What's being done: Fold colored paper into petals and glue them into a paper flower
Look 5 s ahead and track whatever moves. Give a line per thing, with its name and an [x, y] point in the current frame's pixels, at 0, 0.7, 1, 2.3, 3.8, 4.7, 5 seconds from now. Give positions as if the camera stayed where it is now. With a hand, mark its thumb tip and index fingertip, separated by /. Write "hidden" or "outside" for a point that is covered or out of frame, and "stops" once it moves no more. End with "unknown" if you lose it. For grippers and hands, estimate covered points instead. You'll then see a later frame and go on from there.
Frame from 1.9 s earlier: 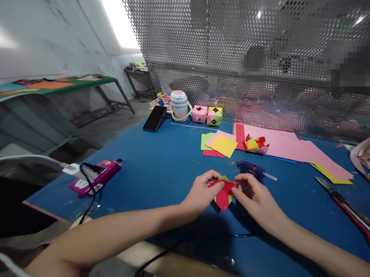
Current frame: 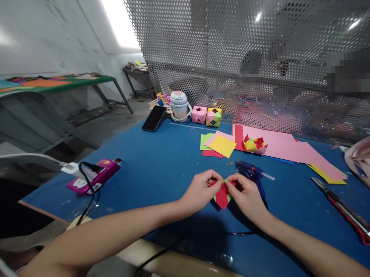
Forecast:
red and green folded paper petal piece: [222, 195] [223, 193] [224, 194] [220, 194] [221, 189] stops
right hand: [227, 182]/[226, 188] [228, 182]/[226, 188] [228, 181]/[225, 188] [228, 184]/[225, 190] [226, 185]/[227, 188] [224, 189]/[229, 194] [222, 190]/[227, 196]

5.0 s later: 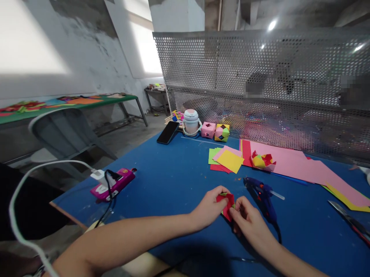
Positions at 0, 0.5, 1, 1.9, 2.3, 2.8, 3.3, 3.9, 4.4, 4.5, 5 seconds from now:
red and green folded paper petal piece: [227, 206] [226, 197] [223, 191] [224, 192] [225, 194] [237, 224] [234, 226] [223, 220] [216, 210] [215, 199] [227, 194]
blue hot glue gun: [260, 191] [260, 191] [260, 191] [260, 192] [260, 190] [243, 182] [201, 162] [193, 150] stops
left hand: [228, 199]/[232, 198] [222, 197]/[227, 192] [222, 191]/[225, 185] [222, 192]/[224, 183] [224, 195]/[227, 186] [232, 220]/[242, 211] [230, 222]/[241, 216] [222, 214]/[232, 208] [217, 205]/[224, 197] [214, 195]/[219, 188] [225, 193]/[229, 187]
right hand: [230, 207]/[235, 214] [243, 233]/[243, 232] [286, 179]/[283, 177] [261, 205]/[259, 202] [260, 200]/[259, 201] [242, 192]/[243, 193] [200, 166]/[209, 172] [189, 150]/[194, 155] [204, 156]/[206, 160] [214, 159]/[213, 167] [232, 191]/[233, 196]

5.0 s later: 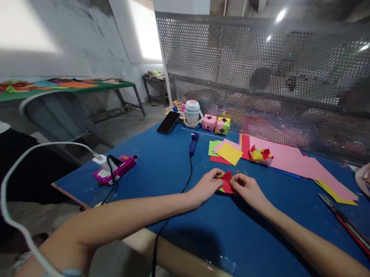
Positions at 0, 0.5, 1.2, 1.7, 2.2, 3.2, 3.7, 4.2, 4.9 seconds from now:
red and green folded paper petal piece: [227, 183] [271, 176] [275, 177] [269, 173] stops
left hand: [224, 183]/[228, 177] [193, 151]/[191, 148] [191, 150]/[188, 146] [191, 143]/[195, 142] [240, 179]/[239, 182] [239, 196]/[233, 197] [236, 193]/[234, 191] [228, 176]/[222, 171] [226, 173]/[221, 168]
right hand: [230, 181]/[231, 186] [277, 179]/[277, 181] [282, 176]/[281, 178] [289, 171]/[286, 169] [230, 163]/[230, 160] [229, 159]/[228, 157] [228, 164]/[229, 164] [229, 163]/[230, 166] [231, 157]/[230, 160]

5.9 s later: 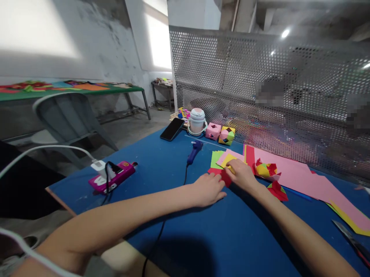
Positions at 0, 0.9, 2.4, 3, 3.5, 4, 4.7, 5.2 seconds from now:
green square paper sheet: hidden [215, 156] [233, 195] [234, 209] [234, 202] [231, 206] stops
left hand: [226, 194]/[221, 187] [228, 190]/[224, 181] [221, 176]/[220, 180] [223, 195]/[228, 196] [222, 190]/[225, 190] [217, 191]/[221, 195] [216, 194]/[217, 197] [216, 196]/[215, 198]
right hand: [225, 167]/[225, 168] [221, 150]/[219, 153] [240, 195]/[238, 189] [243, 187]/[242, 192] [242, 193]/[241, 195] [243, 203]/[237, 204] [242, 207]/[240, 210] [246, 206]/[246, 209]

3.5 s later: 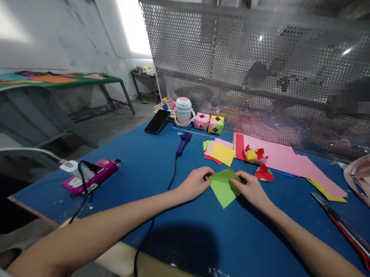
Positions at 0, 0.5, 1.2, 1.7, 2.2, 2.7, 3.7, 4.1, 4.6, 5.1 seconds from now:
left hand: [213, 178]/[216, 178] [208, 180]/[212, 183] [207, 183]/[209, 185] [208, 184]/[207, 186] [206, 184]/[206, 187] [218, 199]/[208, 190] [206, 187]/[206, 186] [218, 190]/[219, 189] [215, 188]/[214, 191] [219, 182]/[218, 182]
right hand: [232, 179]/[231, 181] [233, 188]/[228, 189] [232, 191]/[231, 194] [236, 190]/[236, 194] [236, 191]/[238, 195] [246, 191]/[247, 195] [247, 198]/[245, 200] [245, 195]/[238, 188] [237, 185]/[242, 167] [240, 191]/[236, 172]

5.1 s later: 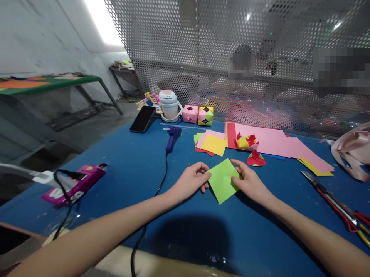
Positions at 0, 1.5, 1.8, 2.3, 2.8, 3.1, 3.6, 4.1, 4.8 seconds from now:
green square paper sheet: [223, 181] [215, 191] stops
left hand: [211, 174]/[210, 174] [201, 175]/[205, 178] [201, 175]/[205, 178] [201, 175]/[204, 178] [201, 175]/[204, 178] [201, 175]/[204, 178] [201, 174]/[204, 178] [212, 202]/[213, 207] [213, 205]/[210, 211]
right hand: [233, 179]/[229, 162] [225, 194]/[220, 193] [224, 197]/[219, 195] [225, 200]/[218, 196] [225, 202]/[218, 199] [225, 201]/[218, 199] [225, 202]/[219, 199] stops

